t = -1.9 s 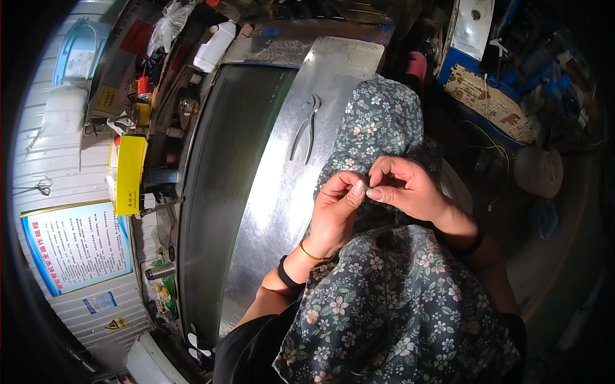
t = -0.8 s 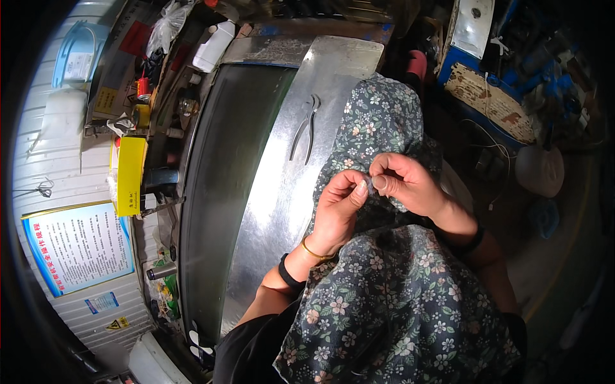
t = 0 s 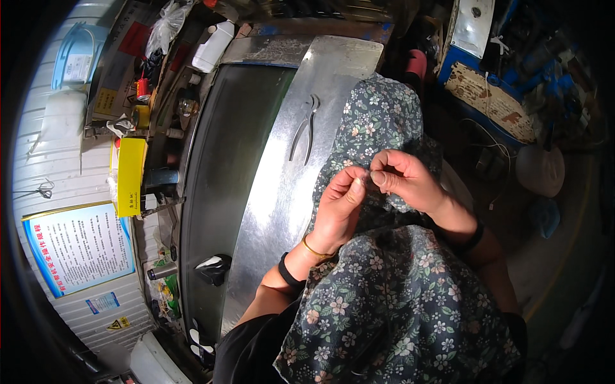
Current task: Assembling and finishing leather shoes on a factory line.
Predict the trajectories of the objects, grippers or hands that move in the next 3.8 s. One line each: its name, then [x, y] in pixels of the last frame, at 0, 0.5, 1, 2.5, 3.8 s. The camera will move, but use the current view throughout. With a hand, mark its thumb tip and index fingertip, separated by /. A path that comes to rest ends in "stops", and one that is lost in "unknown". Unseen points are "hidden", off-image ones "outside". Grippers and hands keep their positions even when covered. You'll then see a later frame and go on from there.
black leather boot with white insole: [213, 269] [213, 269] [213, 269] [360, 227] [377, 192]
left hand: [360, 181]/[367, 182] [360, 179]/[365, 181] [243, 167]/[222, 157] [396, 172]/[358, 97] [398, 167]/[369, 112]
right hand: [374, 179]/[374, 178] [376, 174]/[373, 176] [373, 170]/[374, 171] [400, 121]/[400, 97] [388, 147]/[382, 112]

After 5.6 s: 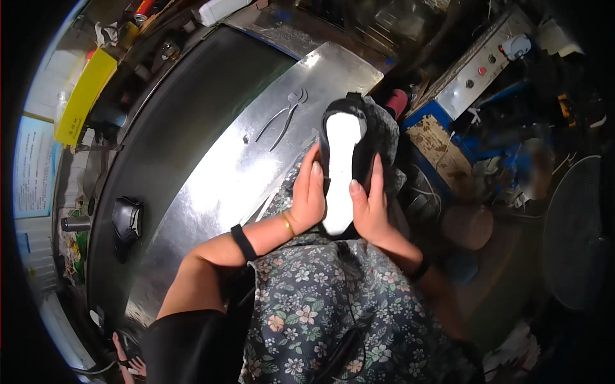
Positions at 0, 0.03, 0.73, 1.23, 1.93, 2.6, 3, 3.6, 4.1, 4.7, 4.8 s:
black leather boot with white insole: [343, 168] [346, 166] [364, 179] [363, 178] [381, 186] [373, 25] hidden hidden hidden hidden hidden
black leather boot with white insole: [126, 225] [126, 225] [126, 225] [126, 225] [126, 225] [126, 225] [133, 186] [135, 157] [378, 161] [360, 175] [360, 175]
left hand: [325, 164]/[322, 140] [322, 162]/[323, 142] [378, 139]/[384, 120] [381, 171]/[377, 109] [296, 134]/[295, 120] [162, 207]/[148, 198] [129, 207]/[131, 224] [151, 182]/[156, 183] [273, 180]/[309, 187] [378, 154]/[374, 106] [378, 143]/[377, 101]
right hand: [354, 183]/[377, 152] [355, 182]/[377, 152] [386, 134]/[377, 116] [379, 151]/[386, 118] [436, 187]/[426, 177] [391, 99]/[386, 96] [419, 176]/[416, 170] [401, 168]/[396, 161] [464, 189]/[466, 107] [382, 172]/[393, 144] [386, 176]/[390, 159]

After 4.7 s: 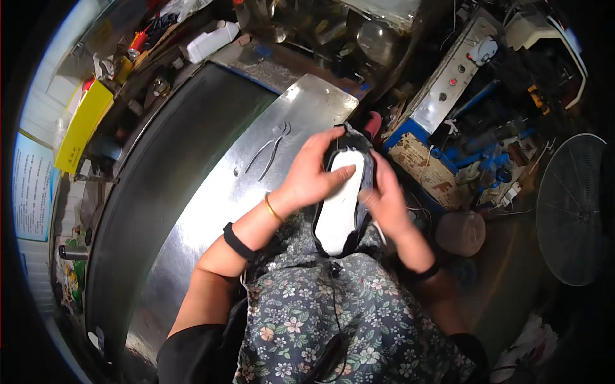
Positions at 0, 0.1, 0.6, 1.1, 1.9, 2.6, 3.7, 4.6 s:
black leather boot with white insole: [342, 197] [340, 197] [342, 189] [342, 185] [333, 208] [332, 196] [358, 224] [315, 50]
left hand: [353, 174]/[345, 132] [352, 164]/[347, 126] [349, 159]/[342, 133] [324, 146]/[330, 135] [328, 129]/[348, 138] [354, 159]/[356, 139] [288, 167]/[280, 144] [286, 172]/[280, 153]
right hand: [359, 190]/[367, 164] [364, 194]/[367, 178] [355, 174]/[351, 176] [346, 195]/[358, 171] [342, 211]/[361, 180] [364, 146]/[351, 138] [417, 216]/[398, 210] [329, 186]/[324, 185]

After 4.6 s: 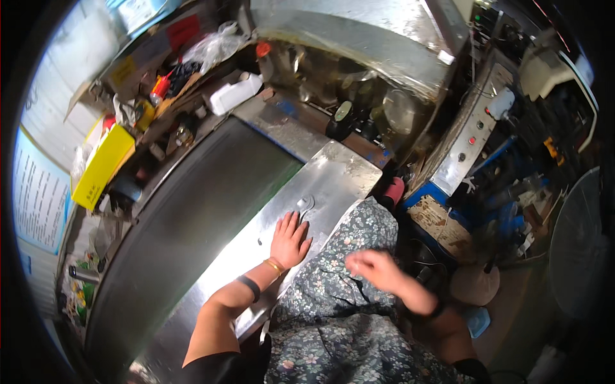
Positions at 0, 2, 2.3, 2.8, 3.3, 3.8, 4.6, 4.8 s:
right hand: [354, 264]/[348, 261] [372, 289]/[370, 284] stops

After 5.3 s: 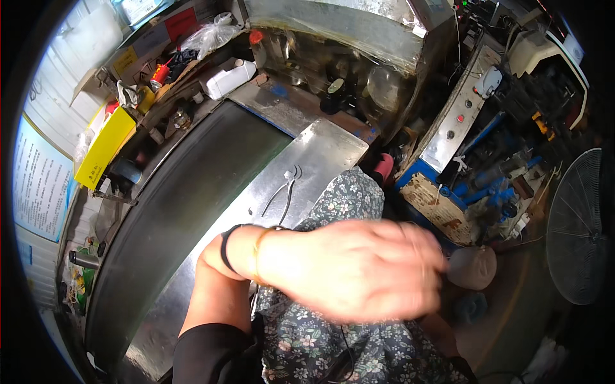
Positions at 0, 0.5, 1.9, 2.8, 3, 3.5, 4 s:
black leather boot with white insole: hidden hidden hidden [135, 279] [135, 279] [136, 283] [191, 216]
left hand: [399, 307]/[401, 304] [324, 220]/[325, 210] [250, 204]/[253, 192] [213, 161]/[215, 163] [192, 165]/[192, 165] [148, 286]/[148, 291] [185, 246]/[191, 240]
right hand: [358, 258]/[355, 252] [361, 260]/[359, 254] [364, 256]/[362, 251] [367, 258]/[365, 253] [368, 260]/[367, 255] [369, 259]/[367, 255] [358, 194]/[354, 181]

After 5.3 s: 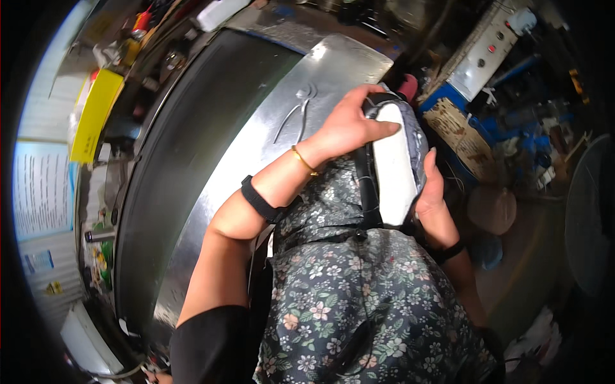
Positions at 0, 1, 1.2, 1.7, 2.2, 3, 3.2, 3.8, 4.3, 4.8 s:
black leather boot with white insole: [394, 163] [394, 168] [366, 160] [359, 168] [372, 175] [382, 174] [434, 181] [404, 152] [371, 24] [356, 23]
left hand: [397, 132]/[386, 96] [377, 100]/[386, 85] [349, 110]/[338, 118] [334, 140]/[342, 121] [398, 125]/[402, 107] [398, 150]/[402, 108] [432, 202]/[443, 136] [336, 127]/[336, 106] [341, 124]/[341, 106] [315, 127]/[318, 104]
right hand: [435, 148]/[395, 139] [395, 175]/[402, 146] [373, 158]/[389, 137] [375, 174]/[395, 144] [415, 107]/[393, 96] [402, 137]/[404, 104] [462, 152]/[443, 118] [469, 166]/[444, 153] [374, 51]/[379, 39] [357, 185]/[350, 158]

